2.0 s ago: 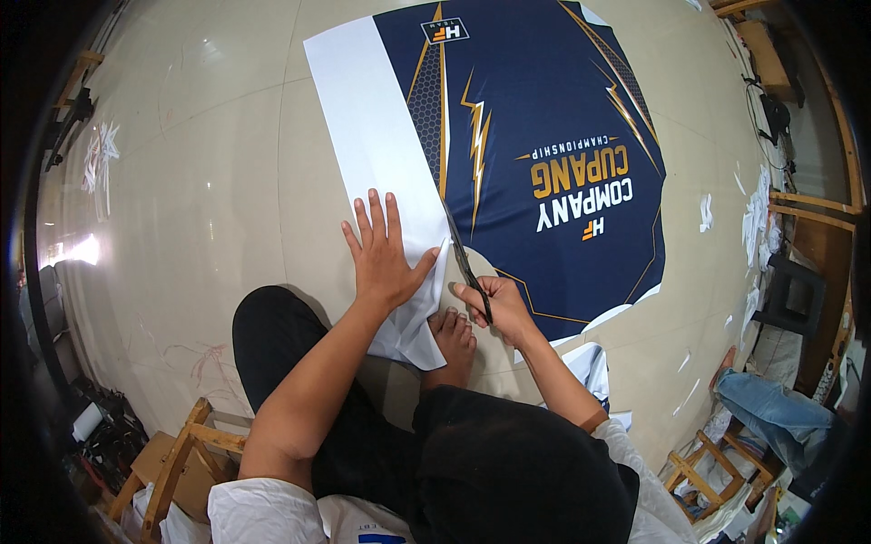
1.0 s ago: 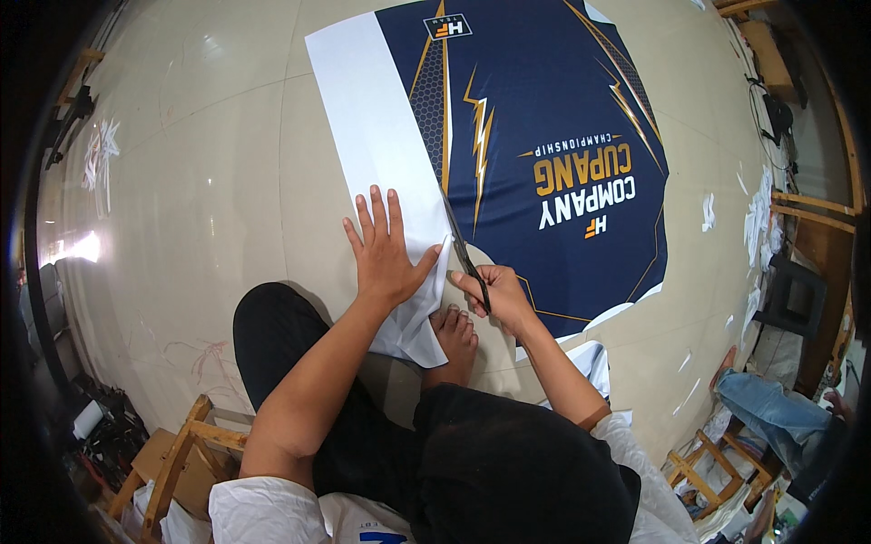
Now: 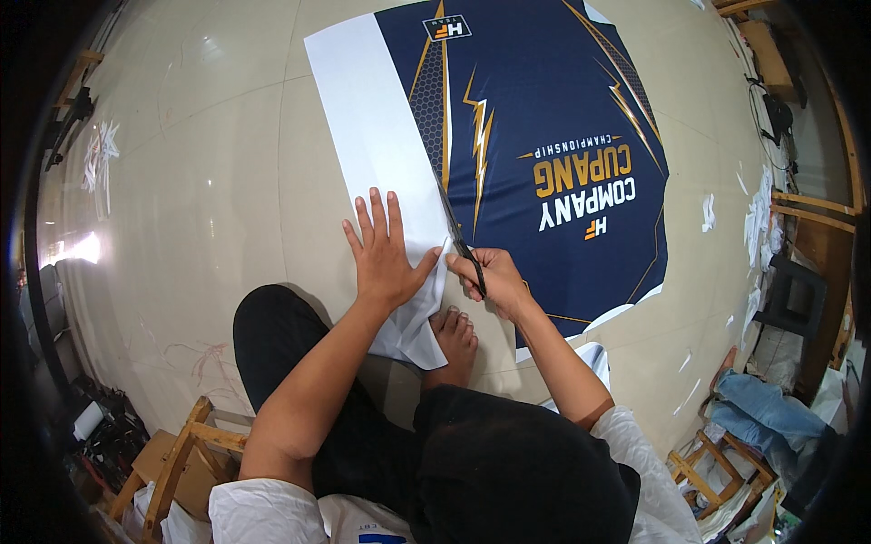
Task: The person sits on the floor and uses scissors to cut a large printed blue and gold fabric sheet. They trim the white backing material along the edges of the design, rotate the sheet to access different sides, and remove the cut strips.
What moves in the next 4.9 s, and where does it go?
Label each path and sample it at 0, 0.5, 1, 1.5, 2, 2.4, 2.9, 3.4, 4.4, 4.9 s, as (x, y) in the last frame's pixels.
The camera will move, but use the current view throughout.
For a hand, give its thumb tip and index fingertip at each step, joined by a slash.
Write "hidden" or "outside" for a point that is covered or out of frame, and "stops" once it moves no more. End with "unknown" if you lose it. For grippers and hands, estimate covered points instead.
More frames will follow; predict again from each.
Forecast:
black scissors: (460, 243) (459, 241) (456, 228) (456, 223) (451, 212) (449, 202) (448, 201) (444, 189) (439, 173) (436, 160)
right hand: (448, 256)/(469, 274) (448, 254)/(463, 273) (440, 238)/(459, 256) (440, 234)/(459, 251) (434, 222)/(456, 239) (432, 208)/(453, 228) (431, 209)/(450, 226) (426, 197)/(446, 212) (421, 180)/(443, 197) (416, 167)/(436, 184)

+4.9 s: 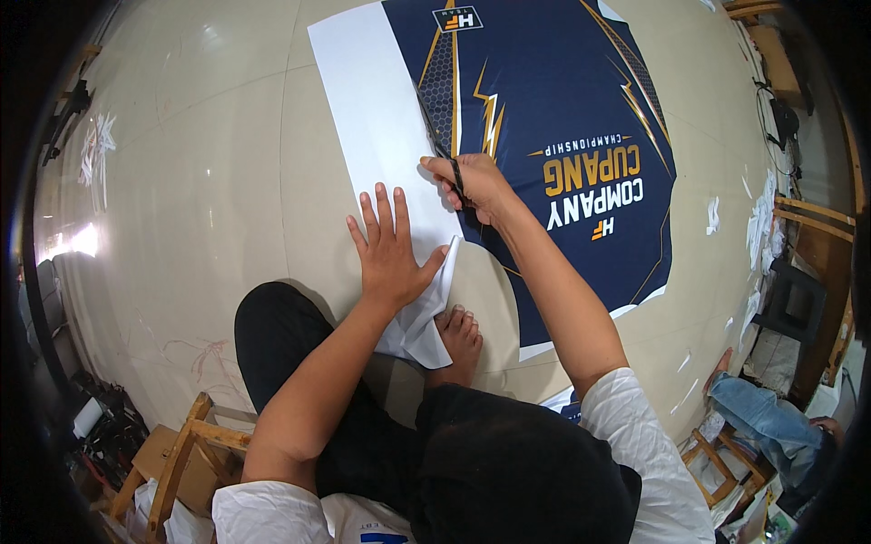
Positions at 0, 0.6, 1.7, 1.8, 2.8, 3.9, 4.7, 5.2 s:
black scissors: (444, 155) (438, 143) (433, 128) (433, 128) (432, 118) (428, 95) (423, 87) (421, 84)
right hand: (424, 162)/(443, 180) (421, 151)/(438, 170) (413, 135)/(430, 153) (413, 135)/(430, 153) (409, 122)/(426, 140) (404, 102)/(422, 120) (401, 92)/(417, 111) (395, 89)/(413, 105)

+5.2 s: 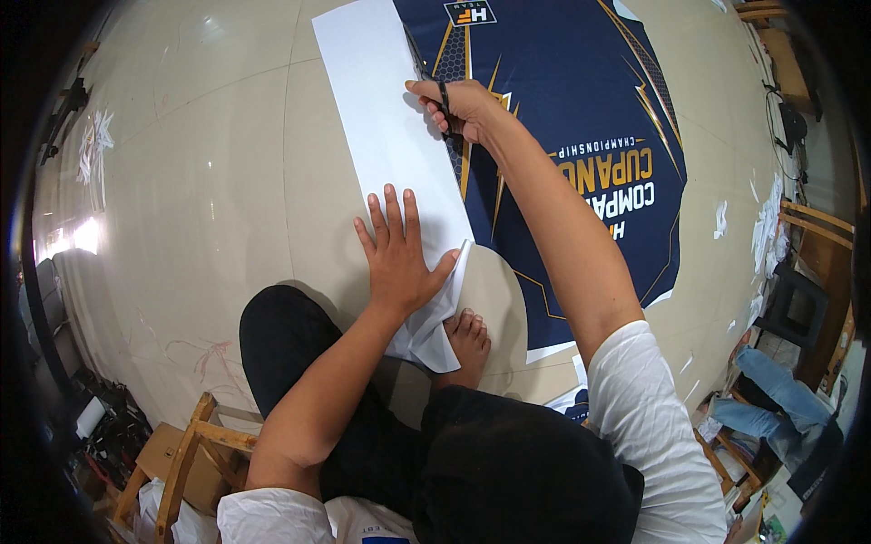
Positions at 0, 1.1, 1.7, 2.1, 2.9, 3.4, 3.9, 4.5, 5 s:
black scissors: (431, 80) (428, 57) (425, 50) (424, 51) (421, 39) (419, 36) (420, 39) (421, 30) (543, 255)
white fabric strip: hidden hidden hidden (406, 174) (408, 175) (408, 175) (408, 175) (409, 176) (341, 167)
right hand: (405, 85)/(423, 101) (400, 64)/(418, 80) (397, 56)/(416, 72) (396, 55)/(413, 71) (391, 46)/(409, 59) (389, 42)/(407, 56) (388, 45)/(407, 57) (387, 32)/(404, 46) (518, 257)/(527, 282)

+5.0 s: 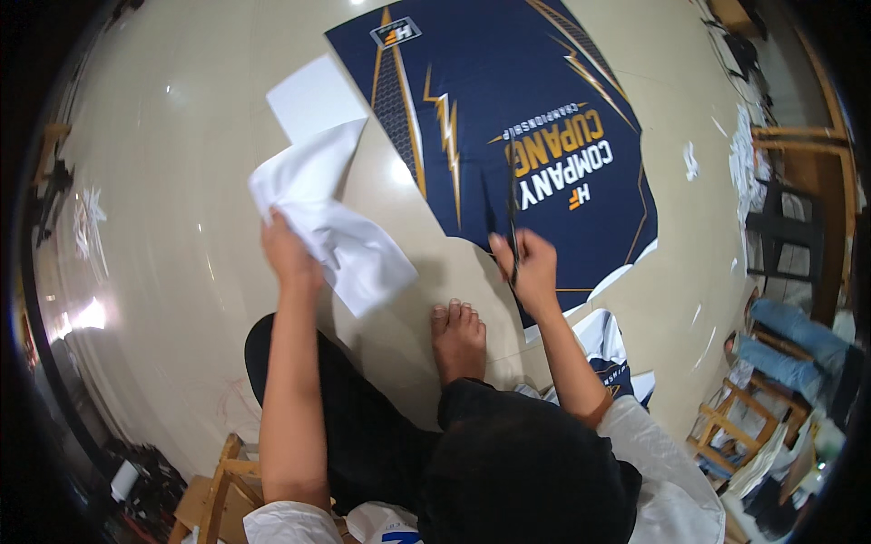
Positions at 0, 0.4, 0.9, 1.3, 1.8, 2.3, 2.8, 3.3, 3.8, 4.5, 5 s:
black scissors: (513, 231) (497, 317) (428, 284) (435, 295) (444, 310) stops
blue and gold printed fabric sheet: (517, 140) (517, 140) (517, 140) (517, 140) (523, 122) (508, 134) (391, 134) (359, 149) (342, 12) (307, 107) (306, 140)
white fabric strip: (316, 197) (277, 250) (377, 293) (497, 303) (622, 282) (662, 285) (660, 275) stops
left hand: (278, 209)/(288, 196) (193, 235)/(222, 200) (309, 278)/(349, 224) (503, 334)/(506, 315) (392, 98)/(380, 82) (364, 85)/(342, 59) (230, 215)/(203, 229) (211, 239)/(212, 243) (77, 167)/(83, 166) (163, 275)/(159, 278) (195, 305)/(182, 309)
right hand: (489, 238)/(505, 260) (496, 345)/(508, 344) (447, 312)/(457, 297) (459, 327)/(462, 282) (677, 290)/(675, 284) (669, 313)/(675, 312) (521, 293)/(542, 293) (519, 215)/(522, 205) outside (504, 151)/(520, 139) (501, 187)/(518, 173)

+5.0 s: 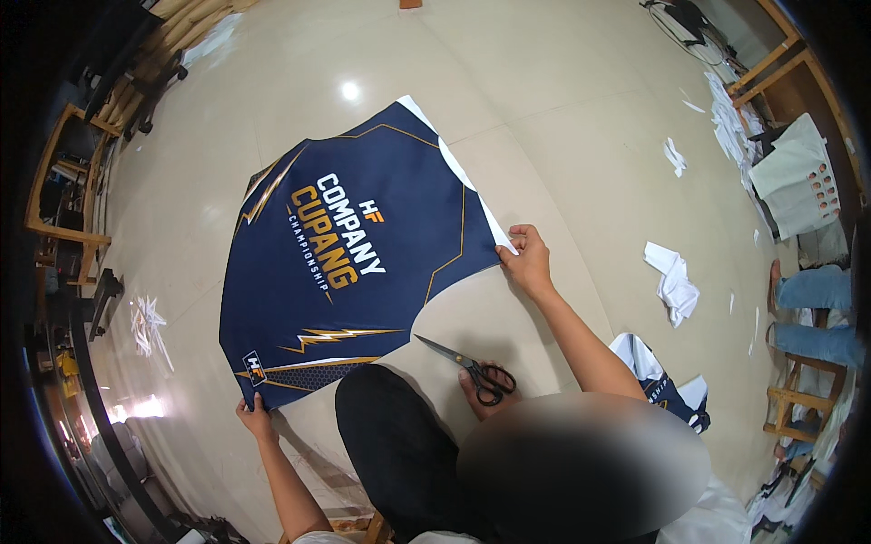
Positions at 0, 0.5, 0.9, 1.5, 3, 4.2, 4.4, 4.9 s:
black scissors: (472, 369) (472, 369) (464, 360) (491, 365) (519, 333) stops
left hand: (255, 392)/(244, 396) (244, 399)/(229, 401) (384, 287)/(379, 279) (455, 297)/(450, 294) (470, 296)/(474, 300) (498, 290)/(500, 300) stops
right hand: (499, 249)/(511, 232) (506, 294)/(511, 280) (485, 383)/(485, 364) (517, 393)/(521, 376) (512, 350)/(522, 367) stops

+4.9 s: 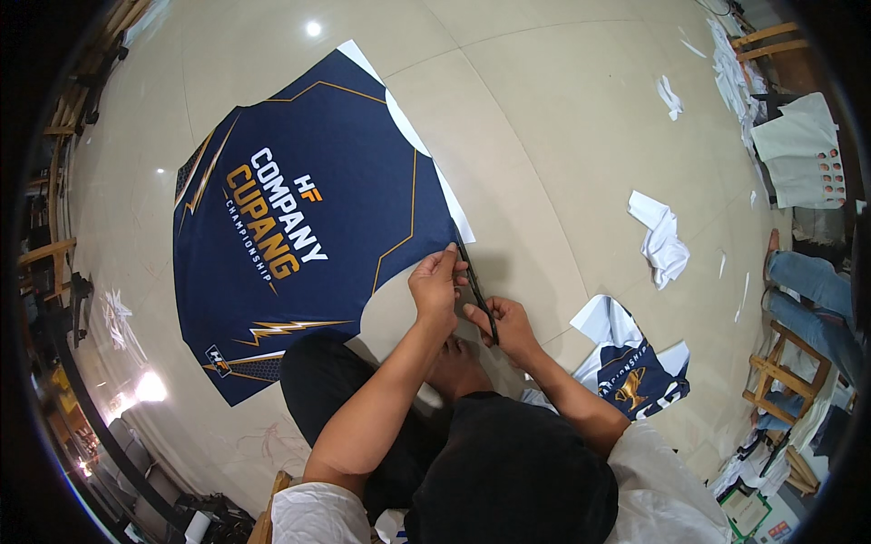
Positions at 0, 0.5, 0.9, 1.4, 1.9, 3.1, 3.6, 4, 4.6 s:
black scissors: (475, 287) (475, 287) (475, 284) (474, 281) (472, 278) (472, 270) stops
right hand: (466, 308)/(481, 324) (467, 309)/(479, 325) (466, 305)/(480, 322) (464, 300)/(476, 314) (463, 297)/(475, 311) (462, 287)/(474, 301) (460, 284)/(474, 299) stops

